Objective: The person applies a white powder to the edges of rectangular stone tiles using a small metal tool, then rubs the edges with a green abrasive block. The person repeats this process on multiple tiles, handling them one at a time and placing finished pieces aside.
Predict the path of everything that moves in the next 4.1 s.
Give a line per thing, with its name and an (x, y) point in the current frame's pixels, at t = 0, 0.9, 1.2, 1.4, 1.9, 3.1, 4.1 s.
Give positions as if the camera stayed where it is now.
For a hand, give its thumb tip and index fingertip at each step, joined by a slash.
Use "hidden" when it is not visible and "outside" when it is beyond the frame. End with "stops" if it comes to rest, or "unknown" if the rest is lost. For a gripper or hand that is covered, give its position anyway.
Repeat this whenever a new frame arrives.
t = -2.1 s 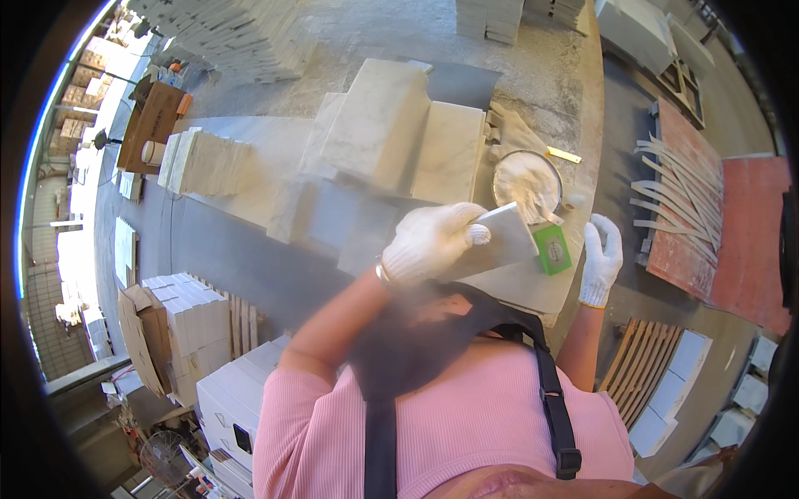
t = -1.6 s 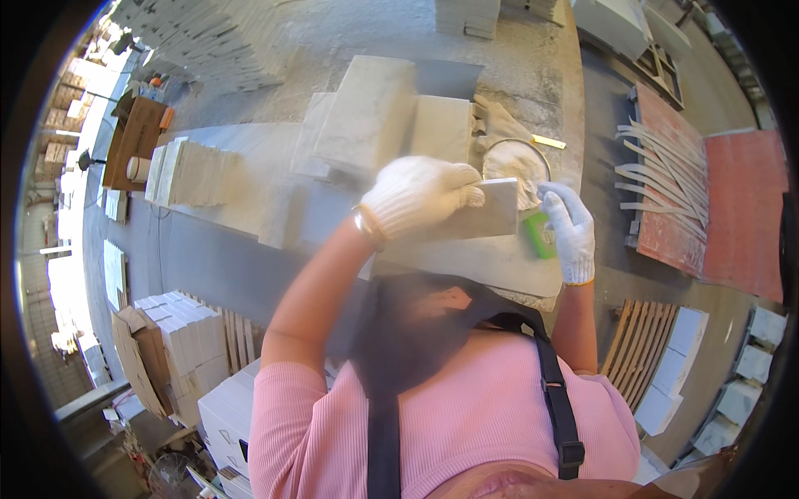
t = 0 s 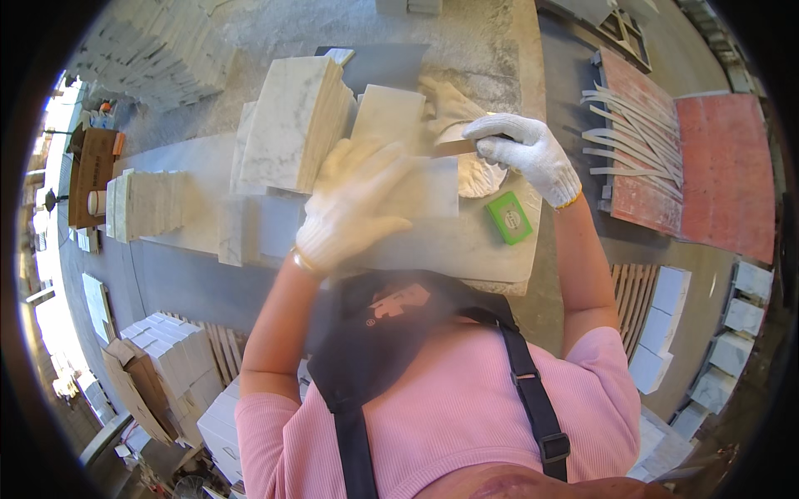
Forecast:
white marble tile: (406, 188) (410, 193) (410, 194) (410, 194) (410, 192) (404, 183) (313, 261)
small flat metal tool: (457, 146) (439, 162) (438, 161) (434, 189) (437, 160) (484, 177) (437, 232)
left hand: (400, 225)/(409, 160) (402, 230)/(408, 164) (399, 224)/(409, 165) (399, 229)/(406, 164) (399, 227)/(407, 166) (404, 225)/(413, 157) (329, 273)/(332, 247)
right hand: (485, 146)/(471, 133) (467, 158)/(449, 147) (465, 162)/(448, 150) (463, 184)/(448, 173) (465, 156)/(448, 145) (489, 197)/(483, 175) (448, 237)/(442, 226)

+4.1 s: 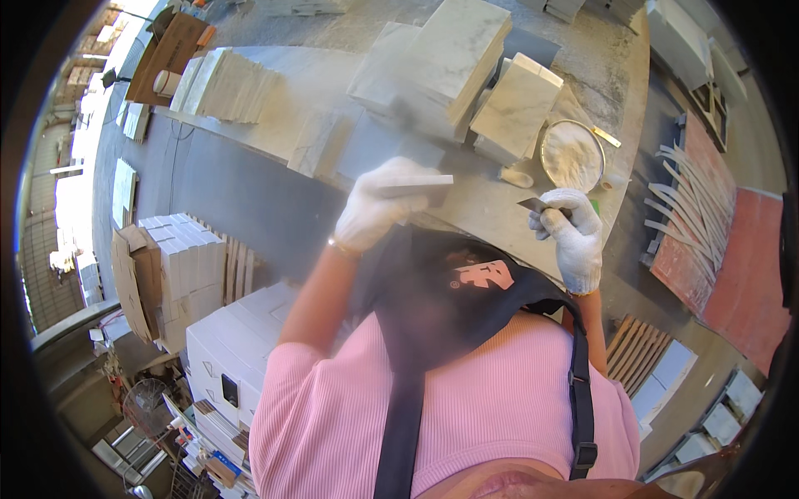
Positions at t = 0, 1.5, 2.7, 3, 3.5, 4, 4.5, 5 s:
white marble tile: (409, 188) (488, 204) (494, 208) (495, 207) (499, 217) (495, 214) (491, 209) (500, 222)
small flat metal tool: (534, 206) (503, 218) (507, 210) (510, 206) (524, 213) (522, 207) (522, 206) (532, 209)
left hand: (422, 206)/(433, 182) (496, 210)/(516, 199) (493, 217)/(513, 201) (493, 211)/(512, 200) (484, 215)/(507, 213) (480, 216)/(502, 202) (475, 214)/(493, 195) (487, 221)/(507, 203)
right hand: (546, 212)/(543, 201) (533, 223)/(516, 209) (531, 226)/(524, 209) (526, 226)/(527, 209) (534, 241)/(537, 217) (523, 231)/(529, 209) (532, 231)/(534, 206) (533, 241)/(539, 213)

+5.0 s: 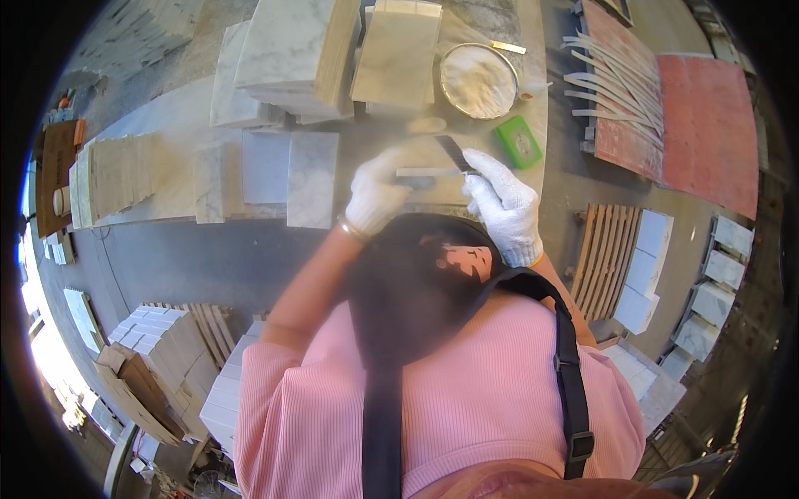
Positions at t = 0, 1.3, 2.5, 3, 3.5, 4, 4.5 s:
white marble tile: (427, 178) (434, 175) (460, 168) (431, 166) (425, 160) stops
small flat metal tool: (454, 153) (477, 201) hidden (481, 162) (436, 169) stops
left hand: (413, 183)/(426, 156) (414, 184)/(432, 163) (460, 196)/(452, 174) (410, 167)/(409, 158) (413, 168)/(415, 163) (421, 169)/(422, 161) (414, 168)/(418, 161)
right hand: (470, 185)/(464, 155) (485, 228)/(488, 201) (482, 183)/(485, 168) (498, 170)/(494, 164) (463, 170)/(445, 159) stops

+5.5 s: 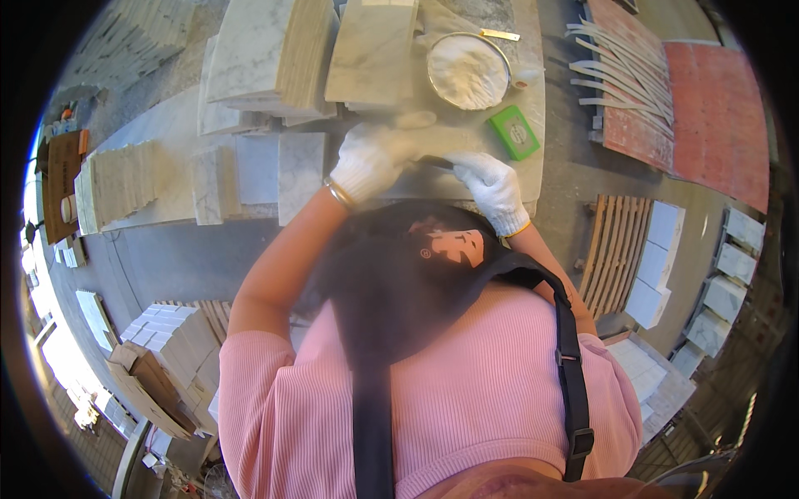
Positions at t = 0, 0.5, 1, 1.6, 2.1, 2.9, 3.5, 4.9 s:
white marble tile: (418, 158) (420, 160) (421, 160) (417, 165) (435, 171) (435, 170) (437, 173) (473, 178)
small flat metal tool: (436, 162) (448, 159) (450, 160) (440, 160) (484, 180) (476, 96) (491, 106) hidden
green abrasive block: (512, 132) (512, 132) (512, 132) (512, 132) (512, 132) (512, 132) (512, 132) (533, 141)
left hand: (407, 163)/(411, 153) (404, 166)/(409, 153) (407, 167)/(408, 156) (413, 168)/(413, 156) (428, 172)/(423, 153) (434, 148)/(431, 151) (442, 151)/(430, 145) (473, 207)/(483, 161)
right hand: (459, 171)/(450, 158) (466, 176)/(462, 156) (461, 179)/(459, 156) (458, 179)/(453, 153) (490, 193)/(489, 165) (475, 104)/(473, 97) (511, 103)/(517, 78) (528, 157)/(545, 131)

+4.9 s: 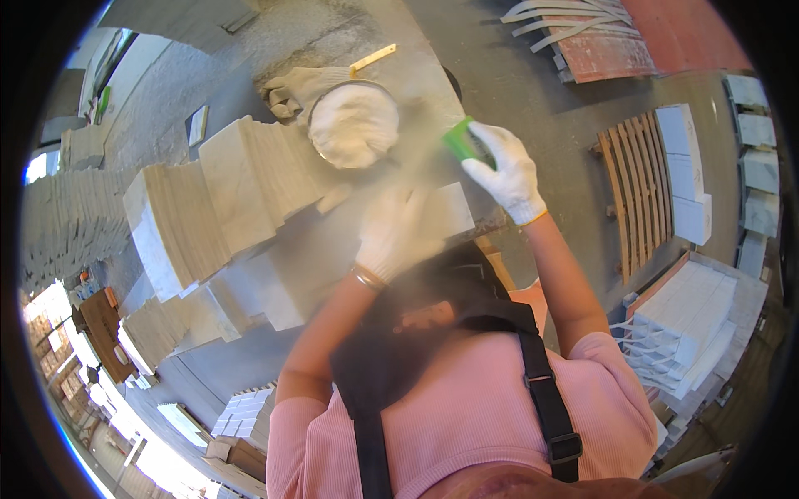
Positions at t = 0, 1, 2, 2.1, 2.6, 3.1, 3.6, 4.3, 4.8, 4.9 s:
white marble tile: (422, 216) (463, 189) (472, 186) (472, 185) (468, 187) (469, 191) (470, 201) stops
green abrasive block: (466, 145) (502, 169) (512, 174) (510, 172) (506, 169) (520, 170) (522, 196) (517, 207) (516, 201) (513, 198)
left hand: (434, 243)/(423, 194) (475, 209)/(460, 169) (480, 208)/(468, 165) (480, 207)/(468, 165) (477, 207)/(467, 166) (480, 216)/(472, 169) (461, 220)/(467, 179) (478, 231)/(473, 167) (471, 222)/(478, 167) (470, 222)/(478, 167)
right hand: (469, 164)/(474, 127) (503, 175)/(508, 143) (516, 176)/(520, 145) (513, 175)/(517, 144) (505, 172)/(514, 142) (526, 172)/(522, 147) (535, 200)/(517, 170) (524, 216)/(517, 178) (521, 212)/(516, 175) (520, 209)/(514, 174)

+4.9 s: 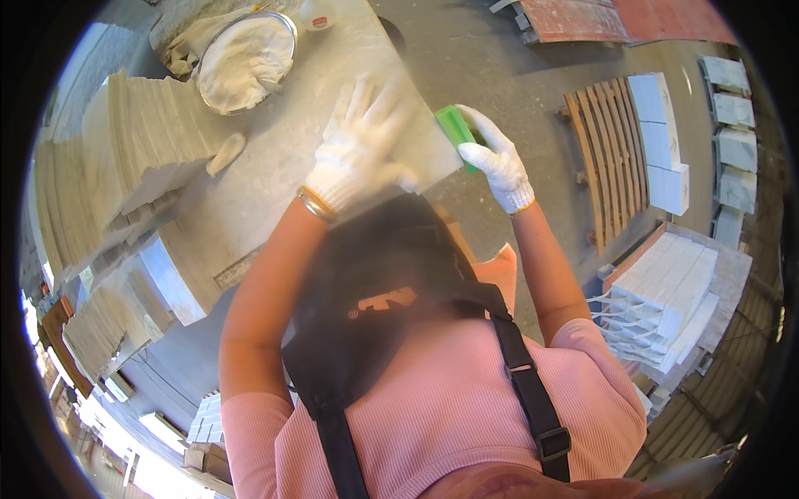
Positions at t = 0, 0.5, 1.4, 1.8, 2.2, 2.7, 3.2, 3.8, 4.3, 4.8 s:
white marble tile: (407, 147) (405, 148) (408, 146) (408, 143) (406, 141) (407, 147) (410, 147) (405, 147) (394, 156) (355, 191)
green abrasive block: (458, 137) (468, 150) (457, 137) (458, 136) (463, 139) (481, 153) (469, 141) (464, 143) (472, 108) (328, 113)
left hand: (406, 176)/(410, 103) (411, 180)/(407, 102) (416, 183)/(406, 99) (419, 183)/(405, 99) (400, 175)/(409, 100) (418, 176)/(415, 118) (421, 176)/(416, 121) (420, 177)/(415, 123) (401, 187)/(391, 121) (369, 225)/(335, 161)
right hand: (469, 152)/(461, 113) (472, 158)/(462, 114) (468, 154)/(459, 113) (466, 150)/(457, 110) (470, 146)/(466, 112) (484, 163)/(490, 125) (467, 144)/(476, 110) (459, 150)/(481, 111) (471, 112)/(477, 81) (378, 173)/(376, 101)

